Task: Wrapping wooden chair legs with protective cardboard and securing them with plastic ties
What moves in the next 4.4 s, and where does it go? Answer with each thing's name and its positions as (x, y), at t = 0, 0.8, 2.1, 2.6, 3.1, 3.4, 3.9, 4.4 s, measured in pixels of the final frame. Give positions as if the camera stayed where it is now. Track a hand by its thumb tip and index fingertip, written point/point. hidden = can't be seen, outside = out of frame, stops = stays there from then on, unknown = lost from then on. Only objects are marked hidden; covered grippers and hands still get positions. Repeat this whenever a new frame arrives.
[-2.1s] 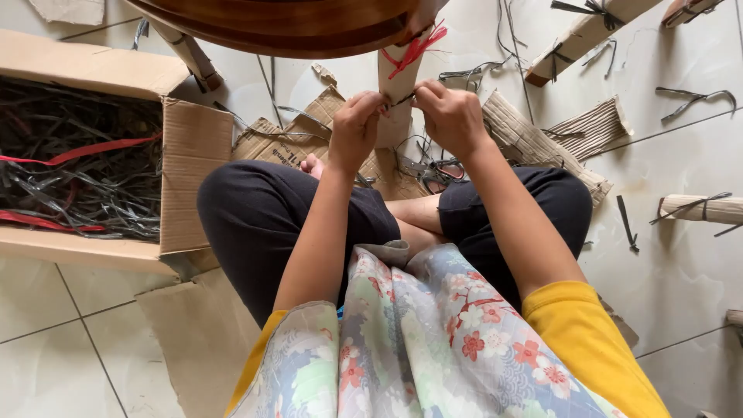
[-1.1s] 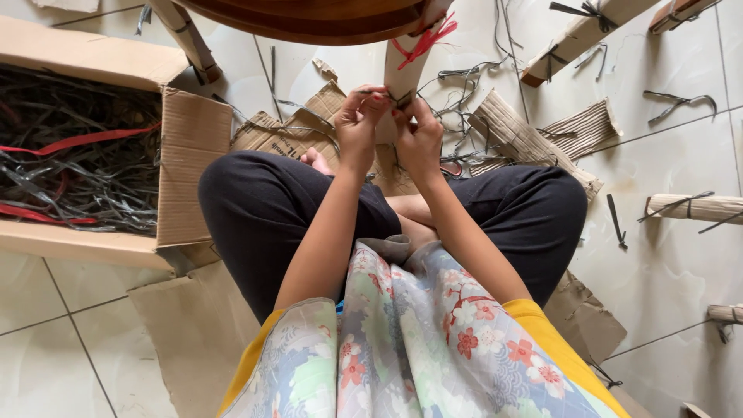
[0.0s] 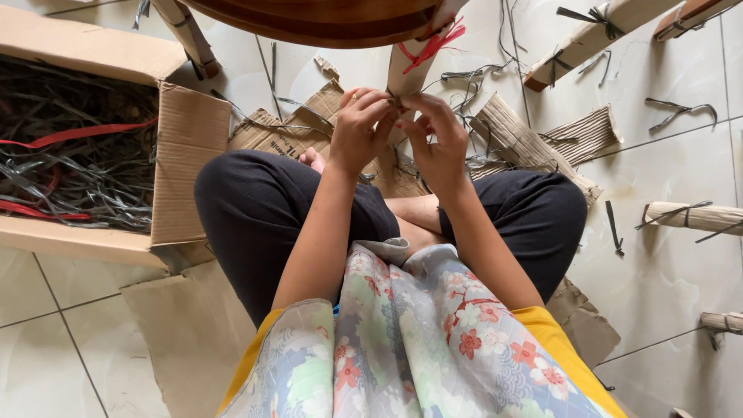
left hand: (399, 104)/(395, 105) (390, 90)/(370, 74) (382, 116)/(345, 104) (365, 101)/(340, 105) (383, 196)/(372, 187) (388, 207)/(376, 205) (384, 196)/(379, 195) (430, 262)/(425, 245)
right hand: (404, 116)/(406, 123) (404, 100)/(397, 94) (389, 106)/(386, 106) (407, 94)/(396, 99) (391, 149)/(388, 146) (325, 137)/(325, 128) (366, 153)/(368, 147) (421, 228)/(411, 217)

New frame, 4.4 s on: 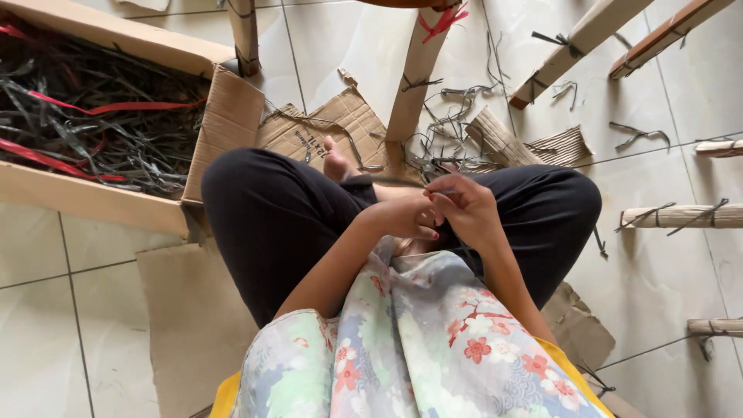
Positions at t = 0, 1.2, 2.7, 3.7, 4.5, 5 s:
black plastic tie: (443, 174) (531, 146) (434, 129) (432, 132) (436, 134) (443, 119)
left hand: (440, 240)/(435, 227) (414, 160)/(419, 139) (433, 123)/(431, 119) (431, 136)/(435, 134) (438, 143)/(439, 130) (432, 116)/(436, 124)
right hand: (435, 197)/(427, 185) (533, 144)/(522, 127) (440, 132)/(447, 125) (439, 142)/(447, 140) (442, 138)/(444, 135) (449, 123)/(451, 116)

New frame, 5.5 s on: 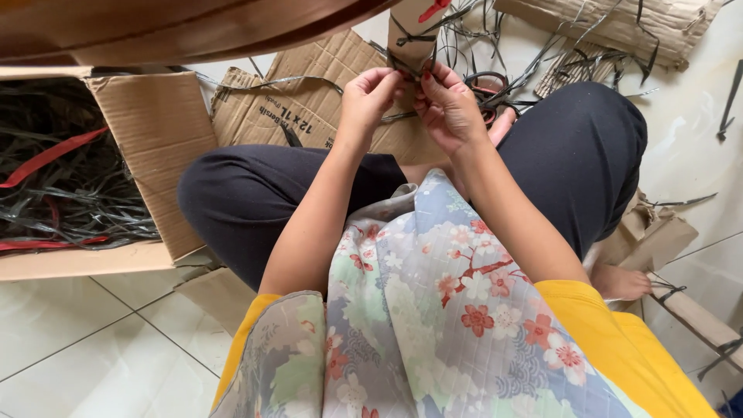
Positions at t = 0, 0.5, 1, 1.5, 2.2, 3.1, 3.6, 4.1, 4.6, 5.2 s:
black plastic tie: (412, 72) (408, 70) (401, 67) (396, 70) (410, 59) (404, 69) (399, 69) (405, 67) (404, 61) (407, 62)
left hand: (396, 76)/(402, 77) (407, 80)/(408, 75) (345, 69)/(355, 75) (343, 56)/(345, 60) (396, 72)/(400, 70) (404, 69)/(404, 61) (404, 72)/(398, 60) (397, 68)/(399, 68) stops
right hand: (429, 78)/(426, 64) (415, 77)/(422, 70) (432, 70)/(436, 76) (431, 78)/(421, 86) (431, 56)/(425, 53) (445, 53)/(431, 69) (405, 73)/(407, 69) (408, 73)/(412, 67) (420, 62)/(413, 58) (418, 66)/(431, 47)

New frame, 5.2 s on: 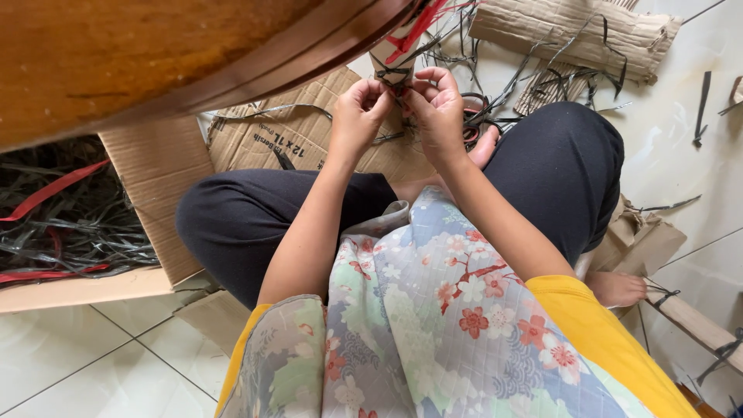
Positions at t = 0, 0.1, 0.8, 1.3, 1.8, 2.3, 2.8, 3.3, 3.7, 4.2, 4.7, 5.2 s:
round wooden chair: (168, 56) (168, 56) (168, 56) (168, 56) (168, 56) (168, 56) (168, 56) (168, 56) (168, 56) (168, 56) (168, 56) outside
long grey-black plastic tie: (290, 106) (290, 106) (290, 106) (290, 106) (290, 106) (290, 106) (310, 120) (382, 154) (424, 184) (442, 191) (435, 175) (348, 129)
left hand: (388, 95)/(390, 97) (387, 95)/(390, 98) (392, 101)/(394, 86) (378, 98)/(378, 83) (376, 96)/(377, 83) (392, 203)/(382, 173) (392, 190)/(378, 150) (400, 160)/(416, 162) (421, 179)/(417, 195) (426, 185)/(418, 200) (391, 178)/(394, 193) (308, 222)/(175, 222)
right hand: (407, 91)/(419, 73) (410, 91)/(421, 74) (407, 96)/(417, 77) (417, 89)/(414, 79) (436, 64)/(434, 68) (386, 133)/(393, 130) (380, 139)/(384, 131) (421, 201)/(424, 196) (423, 186)/(422, 186) (428, 190)/(416, 178) (468, 113)/(444, 136) (340, 85)/(338, 19)

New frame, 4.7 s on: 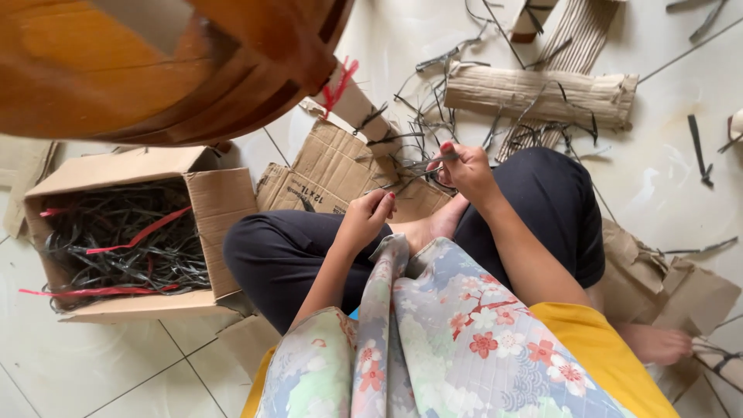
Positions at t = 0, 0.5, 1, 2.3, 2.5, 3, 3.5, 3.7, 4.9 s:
round wooden chair: (168, 64) (182, 20) (129, 17) (47, 47) outside outside outside outside (218, 95)
long grey-black plastic tie: (412, 179) (337, 134) (307, 116) (276, 162) (256, 165) (235, 178) (323, 170) (345, 120) (424, 134)
left hand: (389, 199)/(393, 212) (307, 196)/(220, 180) (262, 159)/(120, 165) (272, 154)/(63, 143) (235, 154)/(8, 120) (194, 149)/(53, 133) (353, 226)/(311, 203) (379, 197)/(347, 165) (392, 232)/(355, 193)
right hand: (445, 142)/(431, 164) (337, 116)/(333, 73) (325, 120)/(333, 105) (300, 170)/(318, 164) (266, 170)/(290, 155) (230, 181)/(268, 152) (324, 124)/(330, 130) (341, 76)/(363, 46) (403, 118)/(435, 91)

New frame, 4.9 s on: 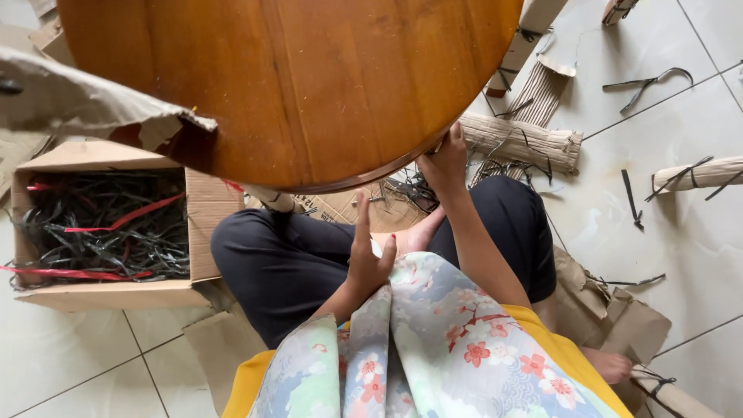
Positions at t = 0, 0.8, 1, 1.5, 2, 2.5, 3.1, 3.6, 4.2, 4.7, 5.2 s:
round wooden chair: (296, 81) (354, 79) (358, 72) (359, 70) (326, 95) (266, 111) (316, 105) (240, 109) stops
long grey-black plastic tie: (427, 156) (404, 160) (400, 160) (386, 163) (394, 169) (358, 178) (361, 187) (421, 191) (474, 187) (500, 150) hidden
curled corrugated cardboard piece: (520, 143) (520, 143) (520, 143) (520, 143) (520, 143) (520, 143) (520, 143) (520, 143) (520, 143) (537, 110) (487, 159)
left hand: (392, 236)/(365, 196) (311, 190)/(251, 172) (302, 182)/(240, 163) (283, 154)/(224, 125) (381, 231)/(384, 196) (421, 254)/(431, 234) (418, 243)/(420, 245) (416, 237)/(434, 222) (476, 153)/(481, 139) (470, 131)/(487, 133) (464, 162)/(488, 161)
right hand: (409, 146)/(437, 128) (402, 140)/(440, 111) (397, 146)/(434, 113) (401, 159)/(414, 120) (387, 163)/(401, 155) (354, 172)/(372, 137) (353, 183)/(375, 159) (423, 192)/(422, 196) (468, 189)/(466, 187) (491, 147)/(509, 134) (476, 180)/(470, 161)

